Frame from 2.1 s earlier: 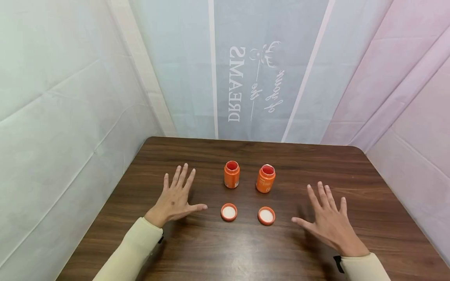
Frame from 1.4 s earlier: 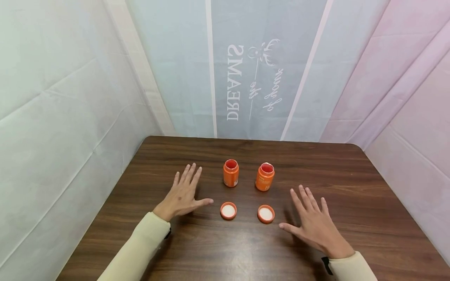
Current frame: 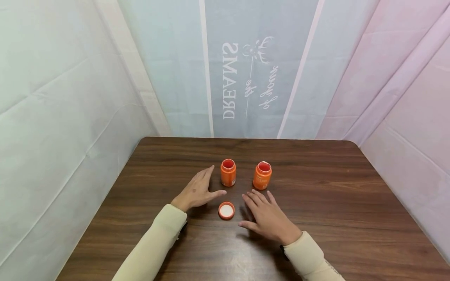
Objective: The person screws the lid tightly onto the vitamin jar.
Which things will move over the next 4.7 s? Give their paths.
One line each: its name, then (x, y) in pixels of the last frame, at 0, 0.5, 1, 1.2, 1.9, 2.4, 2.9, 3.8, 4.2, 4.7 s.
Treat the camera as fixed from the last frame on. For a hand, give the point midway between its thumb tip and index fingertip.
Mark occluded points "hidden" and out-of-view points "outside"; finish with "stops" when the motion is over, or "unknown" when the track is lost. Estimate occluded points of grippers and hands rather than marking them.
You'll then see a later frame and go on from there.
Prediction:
orange vitamin jar: (228, 173) (228, 173) (228, 173) (228, 173) (227, 172) (228, 171) (227, 172) (226, 178) (227, 181) (225, 182)
left hand: (222, 180) (225, 178) (228, 176) (229, 173) (229, 167) (230, 167) (229, 169) (230, 178) (230, 181) (228, 183)
right hand: (245, 211) (235, 217) (232, 221) (232, 219) (226, 212) (227, 211) (228, 214) (231, 216) (230, 214) (232, 210)

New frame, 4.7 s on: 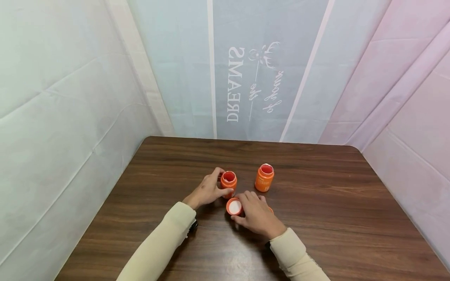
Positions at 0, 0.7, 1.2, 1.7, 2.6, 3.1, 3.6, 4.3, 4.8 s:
orange lid with white liner: (234, 207) (240, 199) (243, 194) (244, 192) (245, 186) (238, 184) stops
right hand: (237, 211) (243, 204) (245, 199) (246, 196) (247, 190) (239, 188) (235, 187) stops

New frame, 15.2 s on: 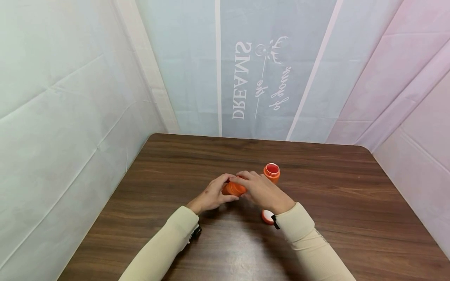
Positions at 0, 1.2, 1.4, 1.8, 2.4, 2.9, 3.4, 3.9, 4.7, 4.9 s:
orange vitamin jar: (231, 188) (231, 188) (231, 187) (231, 186) (231, 185) (232, 186) (229, 187) (220, 181) (210, 169) (210, 167)
orange lid with white liner: (239, 187) (240, 185) (239, 185) (240, 183) (241, 182) (240, 182) (231, 177) (219, 171) (209, 159) (208, 158)
left hand: (241, 190) (242, 189) (242, 189) (241, 188) (242, 187) (242, 187) (234, 183) (224, 177) (213, 165) (212, 164)

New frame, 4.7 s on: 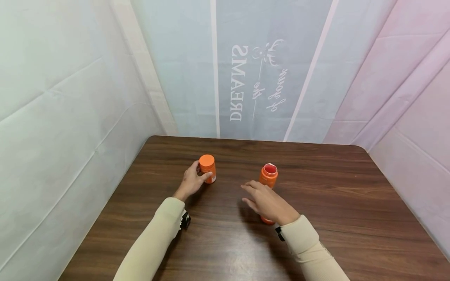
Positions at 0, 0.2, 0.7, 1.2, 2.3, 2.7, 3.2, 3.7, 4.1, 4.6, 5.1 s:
orange vitamin jar: (268, 176) (268, 176) (268, 176) (268, 176) (268, 176) (270, 178) (269, 178) (269, 179) (266, 181) (259, 185) (255, 189)
orange lid with white liner: (267, 221) (267, 221) (267, 221) (267, 221) (267, 221) (267, 221) (270, 214) (269, 214) (270, 214) (271, 210) (274, 202)
left hand: (210, 167) (209, 166) (210, 180) (232, 189) (267, 180) (271, 178) (272, 177) (272, 177) (270, 180) (263, 185) (259, 189)
right hand: (245, 195) (246, 194) (247, 196) (255, 205) (272, 216) (273, 217) (273, 218) (273, 218) (273, 217) (275, 214) (276, 205)

